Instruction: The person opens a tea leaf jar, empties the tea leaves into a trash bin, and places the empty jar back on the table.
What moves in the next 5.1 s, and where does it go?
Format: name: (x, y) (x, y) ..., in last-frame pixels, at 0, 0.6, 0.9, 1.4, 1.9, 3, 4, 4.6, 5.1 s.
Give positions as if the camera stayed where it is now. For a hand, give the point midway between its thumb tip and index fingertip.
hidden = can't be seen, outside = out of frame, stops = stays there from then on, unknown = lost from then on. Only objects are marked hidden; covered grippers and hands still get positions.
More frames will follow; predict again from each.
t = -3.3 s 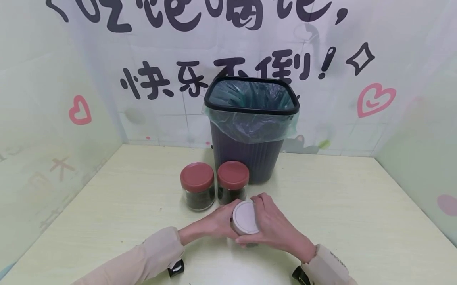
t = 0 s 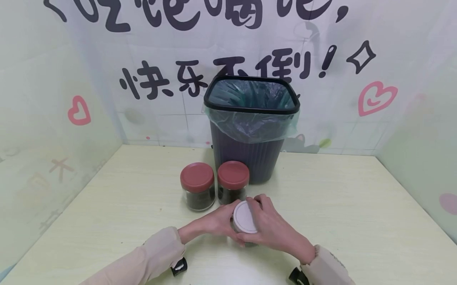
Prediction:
white jar lid: (248, 217) (248, 217) (248, 217) (247, 217) (248, 216) (283, 192) (285, 189) stops
right hand: (235, 217) (237, 216) (234, 216) (236, 218) (240, 216) (274, 192) (278, 192) (278, 188) (283, 180)

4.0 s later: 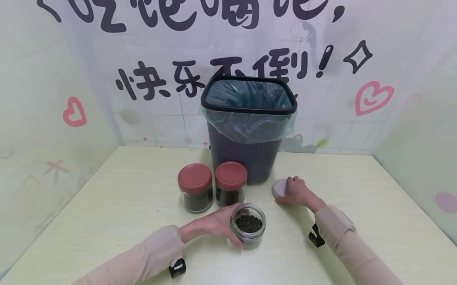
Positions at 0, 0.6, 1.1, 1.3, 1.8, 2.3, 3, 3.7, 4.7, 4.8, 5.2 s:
ribbed clear glass jar: (248, 227) (249, 226) (243, 226) (236, 222) (207, 165) (181, 100) (206, 65) (224, 75) (232, 79) stops
left hand: (239, 228) (241, 227) (235, 225) (227, 219) (202, 163) (174, 102) (197, 70) (215, 75) (221, 73) (223, 72) (225, 75)
right hand: (276, 192) (276, 189) (281, 180) (285, 169) (300, 126) (287, 104) (274, 98) (278, 103) stops

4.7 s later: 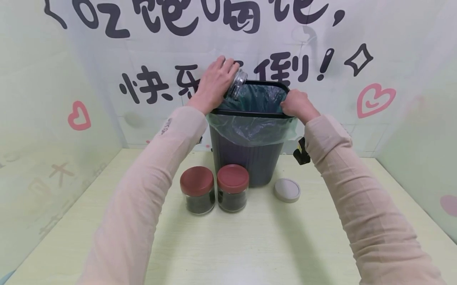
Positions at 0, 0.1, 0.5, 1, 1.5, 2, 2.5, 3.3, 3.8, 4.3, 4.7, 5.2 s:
ribbed clear glass jar: (233, 82) (234, 82) (237, 81) (239, 80) (241, 81) (243, 80) (245, 83) (235, 81) (234, 66) (219, 61) (198, 66) (175, 86)
left hand: (223, 76) (224, 76) (227, 78) (231, 78) (238, 77) (242, 78) (241, 82) (235, 82) (225, 59) (211, 64) (194, 67) (172, 88)

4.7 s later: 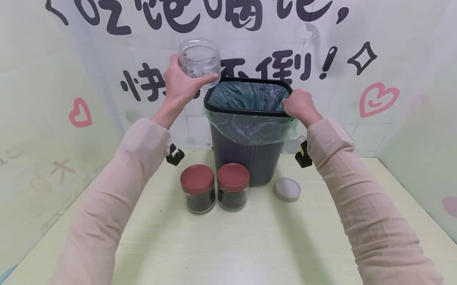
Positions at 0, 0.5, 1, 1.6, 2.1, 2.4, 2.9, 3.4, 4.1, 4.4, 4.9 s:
ribbed clear glass jar: (200, 63) (176, 84) (175, 120) (200, 150) (236, 168) (256, 185) (268, 213) (267, 216) (274, 204) (278, 199) (282, 195)
left hand: (196, 65) (173, 86) (173, 121) (196, 151) (231, 170) (251, 188) (261, 213) (261, 217) (264, 206) (266, 203) (270, 198)

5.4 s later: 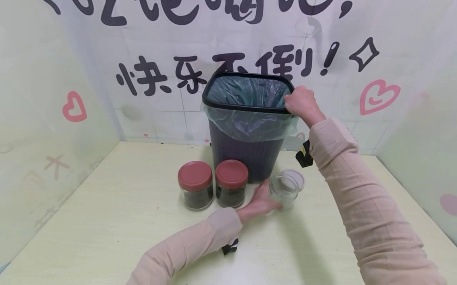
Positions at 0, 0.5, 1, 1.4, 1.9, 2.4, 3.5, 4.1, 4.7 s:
red-lidded tea jar: (231, 183) (231, 183) (231, 183) (231, 183) (231, 183) (230, 186) (241, 199) stops
left hand: (271, 193) (268, 191) (254, 189) (229, 190) (216, 200) (217, 198) (232, 197) (238, 199) (242, 200)
right hand: (284, 100) (284, 99) (290, 102) (287, 133) (251, 163) (229, 174) (239, 190) (236, 190) (235, 190)

